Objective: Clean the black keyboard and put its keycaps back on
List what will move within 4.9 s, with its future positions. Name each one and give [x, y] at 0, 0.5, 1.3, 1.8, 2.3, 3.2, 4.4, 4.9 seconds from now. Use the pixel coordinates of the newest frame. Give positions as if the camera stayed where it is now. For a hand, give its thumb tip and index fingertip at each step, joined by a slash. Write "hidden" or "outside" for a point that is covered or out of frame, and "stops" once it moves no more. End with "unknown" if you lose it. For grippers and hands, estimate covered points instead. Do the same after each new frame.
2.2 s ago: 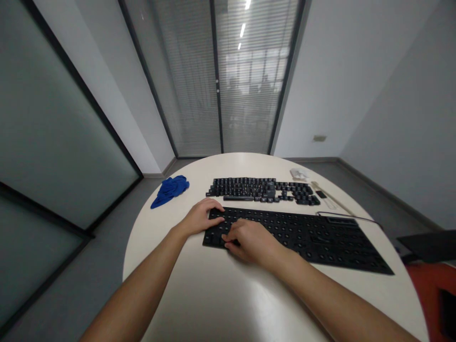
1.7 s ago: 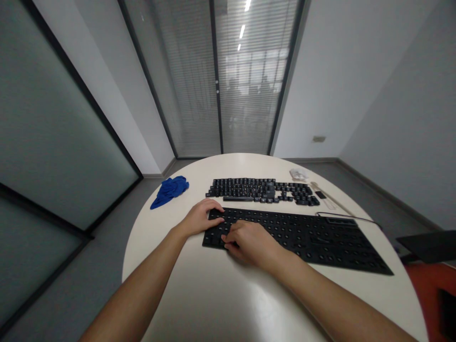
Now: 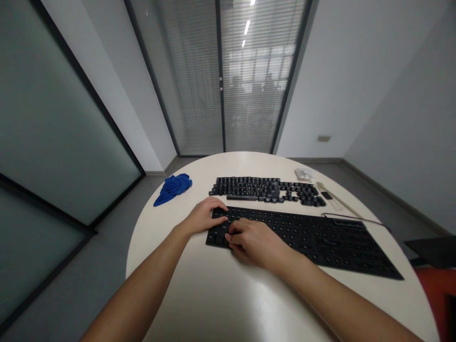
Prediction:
long black spacebar keycap: [242, 198] [242, 198] [242, 198] [240, 197] [240, 194] [248, 237] [248, 243] [248, 241]
right hand: [230, 239]/[232, 244] [229, 240]/[230, 243] [253, 208]/[252, 209] [245, 199]/[246, 197] [245, 198]/[246, 195] [259, 239]/[257, 241] [259, 247]/[254, 246] [258, 244]/[256, 245]

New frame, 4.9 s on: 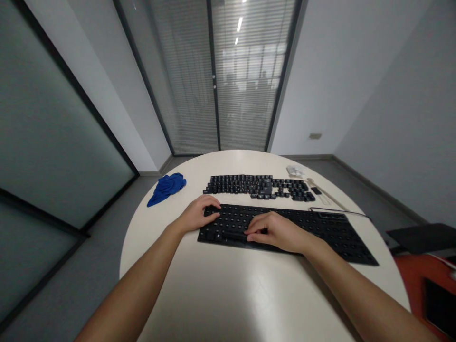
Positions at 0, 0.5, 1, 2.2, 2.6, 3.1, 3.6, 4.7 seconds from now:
black keyboard base: [283, 232] [283, 232] [283, 232] [283, 232] [283, 232] [282, 231] [274, 228] [269, 227]
left hand: [219, 213]/[221, 210] [219, 213]/[221, 209] [219, 214]/[221, 210] [233, 239]/[236, 210] [233, 238]/[237, 209] [234, 237]/[237, 211] [235, 231]/[235, 205] [231, 234]/[232, 207]
right hand: [246, 239]/[245, 241] [247, 241]/[246, 241] [249, 242]/[241, 240] [250, 245]/[247, 243] [254, 244]/[255, 245] [255, 243]/[255, 246] [245, 240]/[243, 241] [253, 195]/[251, 193]

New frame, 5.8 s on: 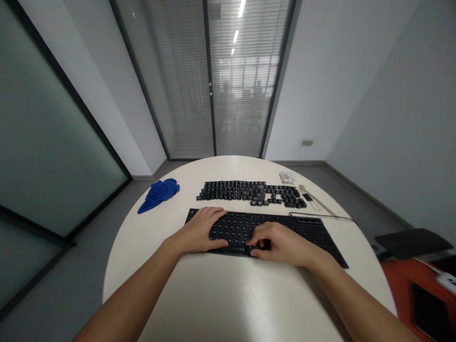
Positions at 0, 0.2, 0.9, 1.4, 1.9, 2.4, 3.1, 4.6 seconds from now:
black keyboard base: [261, 236] [261, 236] [261, 236] [261, 236] [261, 236] [261, 236] [262, 235] [252, 237]
left hand: [227, 246]/[229, 213] [228, 245]/[229, 213] [228, 242]/[230, 214] [229, 241]/[230, 215] [229, 241]/[230, 215] [230, 241]/[231, 215] [252, 248]/[243, 217] [244, 250]/[236, 221]
right hand: [253, 254]/[248, 251] [254, 254]/[249, 251] [255, 252]/[247, 247] [253, 251]/[246, 249] [255, 252]/[246, 249] [255, 255]/[249, 255] [256, 257]/[255, 253] [255, 206]/[250, 200]

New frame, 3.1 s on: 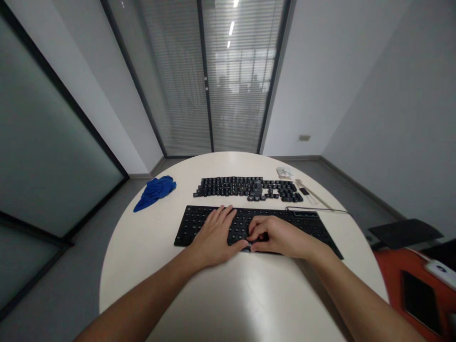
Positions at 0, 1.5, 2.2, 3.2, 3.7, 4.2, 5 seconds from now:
black keyboard base: [257, 230] [248, 232] stops
small black keycap: [250, 198] [246, 197] [244, 203] [250, 243] stops
right hand: [250, 251]/[250, 248] [250, 201]/[245, 195] [248, 206]/[244, 204] [254, 245]/[245, 239] [252, 249]/[246, 244] [250, 249]/[245, 245] [255, 249]/[250, 247]

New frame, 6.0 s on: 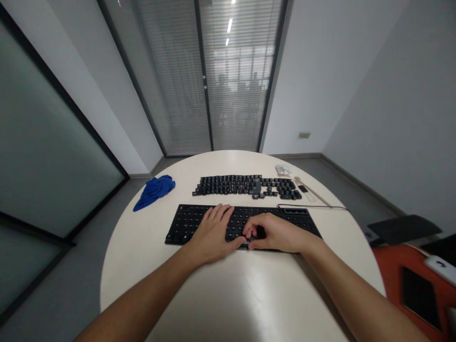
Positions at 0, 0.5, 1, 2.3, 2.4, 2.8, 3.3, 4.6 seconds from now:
small black keycap: [255, 197] [255, 197] [255, 197] [248, 198] [249, 198] [250, 199] [250, 240] [245, 236]
left hand: [243, 239]/[236, 209] [243, 239]/[236, 209] [242, 241]/[238, 209] [237, 242]/[230, 213] [238, 243]/[231, 213] [240, 242]/[234, 212] [240, 241]/[234, 211] [238, 230]/[235, 209]
right hand: [249, 248]/[246, 238] [250, 247]/[247, 239] [251, 246]/[245, 241] [253, 200]/[249, 197] [252, 200]/[249, 197] [254, 201]/[249, 196] [255, 243]/[247, 240] [250, 234]/[241, 236]

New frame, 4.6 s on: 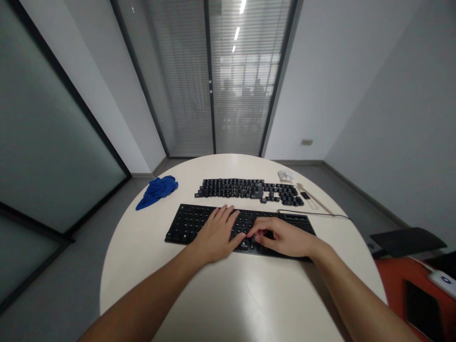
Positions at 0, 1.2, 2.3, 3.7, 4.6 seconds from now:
small black keycap: [252, 239] [251, 247] [253, 251] stops
small black keycap: [263, 200] [263, 200] [263, 200] [259, 219] [254, 244]
left hand: [244, 234]/[240, 213] [249, 242]/[240, 215] [252, 246]/[241, 216] [247, 253]/[238, 216] unknown
right hand: [256, 238]/[247, 240] [255, 252]/[250, 238] [256, 234]/[254, 231] [261, 221]/[258, 218] [256, 247]/[252, 243]

